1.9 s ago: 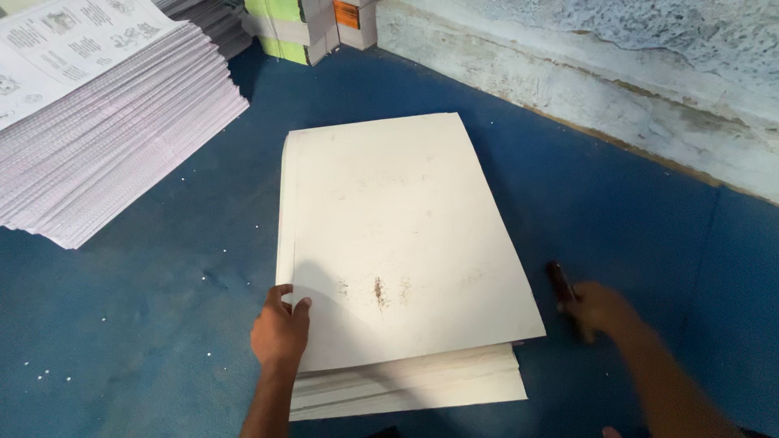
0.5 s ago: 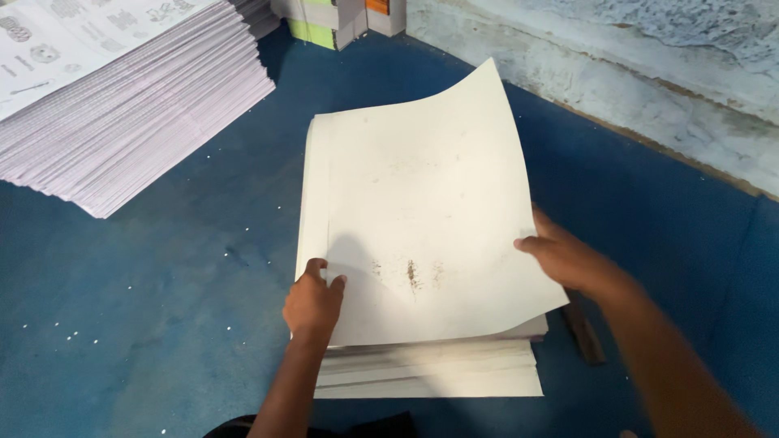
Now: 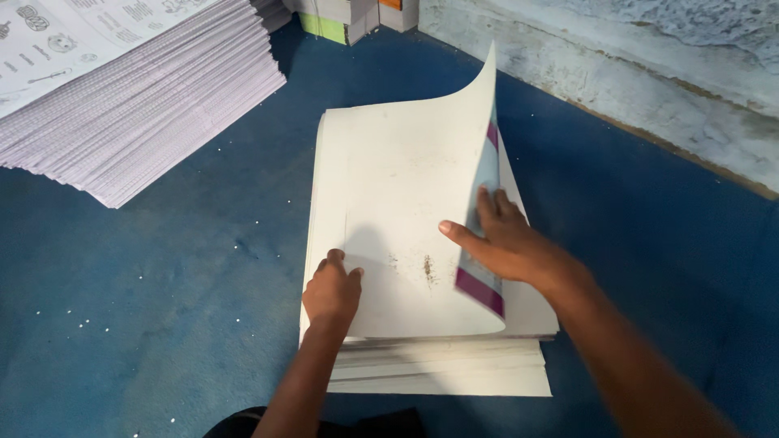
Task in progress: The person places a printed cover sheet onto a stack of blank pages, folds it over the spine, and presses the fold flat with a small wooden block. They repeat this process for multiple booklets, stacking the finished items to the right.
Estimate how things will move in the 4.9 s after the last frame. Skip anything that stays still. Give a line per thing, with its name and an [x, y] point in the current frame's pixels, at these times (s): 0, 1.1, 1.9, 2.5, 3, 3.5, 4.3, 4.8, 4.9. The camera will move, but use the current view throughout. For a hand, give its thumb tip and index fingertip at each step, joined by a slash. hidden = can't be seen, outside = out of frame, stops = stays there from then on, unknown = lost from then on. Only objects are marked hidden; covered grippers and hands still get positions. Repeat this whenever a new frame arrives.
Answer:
printed teal and blue cover sheet: [432, 219] [413, 184] [410, 201] [406, 203] [403, 204] [404, 203] [405, 207] [402, 199] [402, 198]
left hand: [358, 272]/[339, 257] [381, 240]/[372, 253] [373, 255]/[349, 251] [366, 255]/[353, 250] [362, 256]/[353, 249] [354, 251]/[357, 221] [391, 261]/[402, 217] [410, 269]/[394, 225] [409, 269]/[395, 223]
right hand: [452, 230]/[490, 196] [414, 208]/[430, 169] [399, 228]/[416, 184] [392, 229]/[410, 185] [390, 230]/[408, 187] [390, 232]/[407, 188] [411, 221]/[427, 183] [418, 225]/[431, 191] [438, 214]/[440, 189]

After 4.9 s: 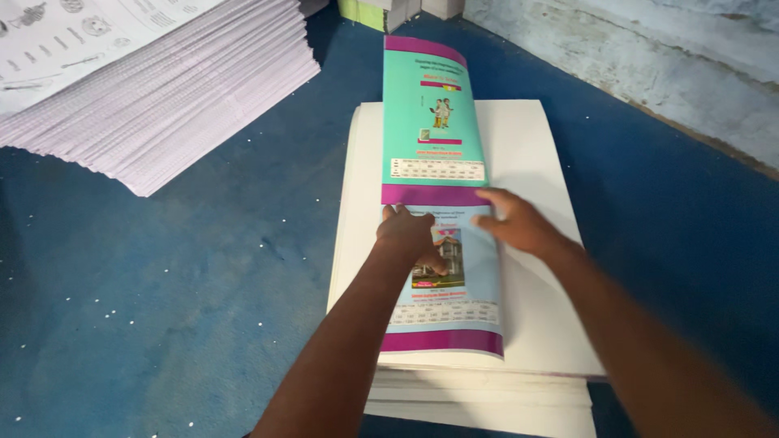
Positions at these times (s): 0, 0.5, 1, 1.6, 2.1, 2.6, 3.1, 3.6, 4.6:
small wooden block: [631, 351] [631, 351] [664, 358] [686, 364] [632, 291] [581, 222] [488, 235] [482, 184] [484, 108]
left hand: [440, 278]/[426, 227] [434, 278]/[426, 217] [433, 277]/[425, 217] [432, 277]/[425, 216] [432, 277]/[425, 216] [434, 279]/[425, 219] [438, 283]/[430, 222] [438, 289]/[429, 228] [437, 302]/[428, 240]
right hand: [475, 221]/[477, 192] [624, 300]/[643, 298] [624, 321]/[640, 318] [669, 331]/[636, 316] [655, 330]/[648, 324] [574, 228]/[558, 192] [504, 251]/[480, 227] [500, 206]/[480, 186] [499, 140]/[496, 112]

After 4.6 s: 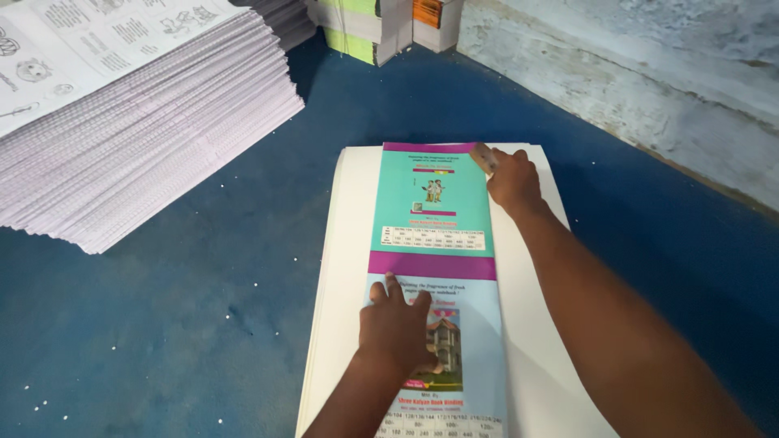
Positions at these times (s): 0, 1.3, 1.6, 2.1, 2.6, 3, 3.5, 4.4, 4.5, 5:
small wooden block: [484, 159] [477, 232] [485, 271] [504, 363] outside outside [639, 412] outside stops
printed teal and blue cover sheet: [433, 270] [435, 262] [434, 258] [433, 253] [431, 253] [429, 254] [431, 258] [563, 262] [586, 252] [712, 273]
left hand: [433, 373]/[423, 297] [440, 344]/[425, 266] [438, 338]/[425, 263] [435, 329]/[423, 257] [431, 326]/[420, 256] [431, 326]/[414, 260] [434, 324]/[411, 272] [496, 328]/[482, 285] [475, 325]/[463, 284] [334, 321]/[318, 295]
right hand: [497, 179]/[493, 150] [494, 229]/[474, 205] [502, 258]/[478, 236] [516, 328]/[487, 303] [535, 420]/[493, 388] [547, 416]/[520, 381] [615, 371]/[612, 345] [635, 327]/[632, 317] [659, 321]/[657, 309] outside

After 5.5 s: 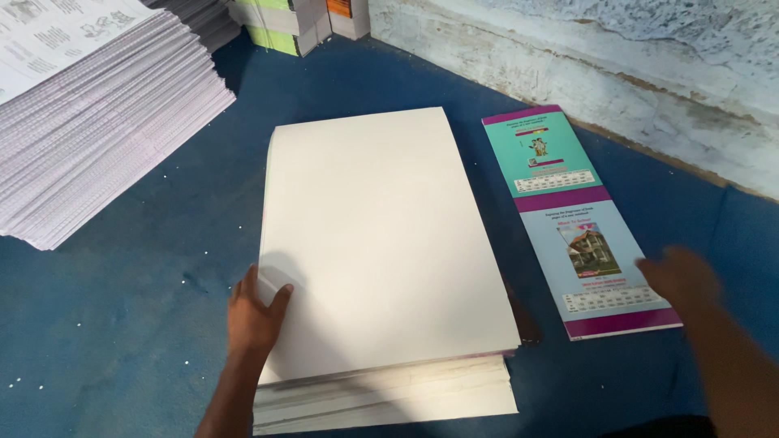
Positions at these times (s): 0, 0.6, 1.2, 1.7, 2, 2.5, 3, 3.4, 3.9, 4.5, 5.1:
printed teal and blue cover sheet: [377, 235] [378, 234] [384, 232] [401, 224] [412, 231] [399, 235] [382, 207] [362, 206] [359, 215] [347, 224] [346, 224]
left hand: [291, 289]/[251, 266] [296, 289]/[255, 271] [291, 281]/[255, 270] [292, 281]/[270, 263] [316, 286]/[304, 265] [337, 289]/[327, 269] [356, 257]/[364, 251] [359, 242]/[356, 254] [357, 254]/[325, 251] [351, 269]/[330, 263] [348, 270]/[330, 249]
right hand: [638, 261]/[669, 254] [475, 264]/[500, 245] [489, 242]/[492, 228] [509, 244]/[516, 223] [519, 242]/[523, 204] [441, 231]/[442, 198] [393, 258]/[387, 226] [381, 248]/[376, 220] [383, 242]/[396, 194] [372, 247]/[383, 198] [374, 248]/[384, 201]

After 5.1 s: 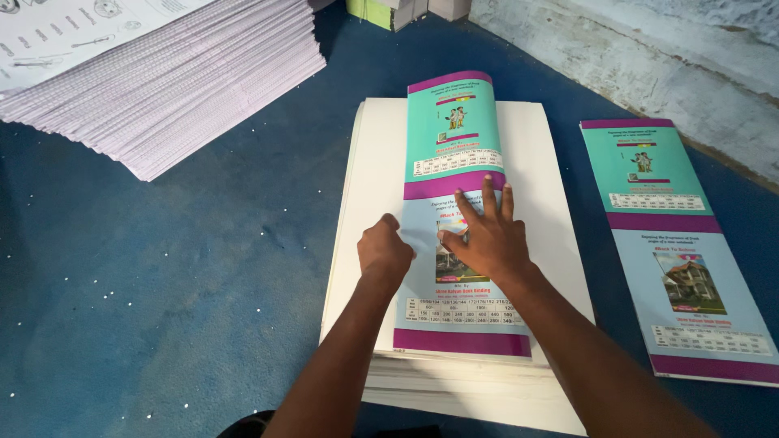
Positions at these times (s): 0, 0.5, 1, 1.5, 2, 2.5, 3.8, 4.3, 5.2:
small wooden block: [607, 355] [607, 355] [607, 355] [607, 355] [595, 329] [620, 237] [495, 157] [502, 122] [497, 127]
left hand: [411, 254]/[395, 230] [437, 272]/[420, 240] [434, 278]/[449, 228] [444, 283]/[444, 229] [439, 280]/[443, 227] [439, 279]/[445, 226] [439, 297]/[447, 239] stops
right hand: [441, 237]/[459, 191] [459, 220]/[468, 186] [457, 231]/[480, 193] [557, 219]/[550, 202] [580, 312]/[592, 289] [601, 231]/[613, 220] [508, 178]/[496, 153] [513, 144]/[511, 121] [505, 147]/[499, 129]

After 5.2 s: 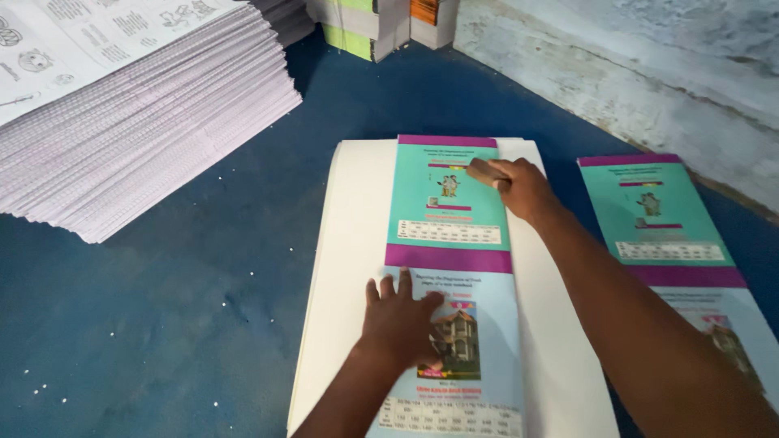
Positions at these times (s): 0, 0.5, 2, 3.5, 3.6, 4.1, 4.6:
small wooden block: [488, 174] [487, 226] [502, 388] [563, 329] [585, 322] [588, 362] hidden
printed teal and blue cover sheet: [449, 268] [446, 266] [443, 257] [436, 250] [436, 249] [437, 254] [505, 264]
left hand: [431, 367]/[437, 296] [428, 357]/[436, 284] [428, 334]/[435, 269] [424, 326]/[422, 258] [425, 327]/[421, 259] [428, 333]/[423, 265] [504, 347]/[489, 264]
right hand: [498, 181]/[490, 161] [499, 233]/[485, 210] [519, 393]/[494, 370] [561, 321]/[552, 293] [585, 313]/[583, 289] [580, 321]/[580, 315] [555, 318]/[566, 316]

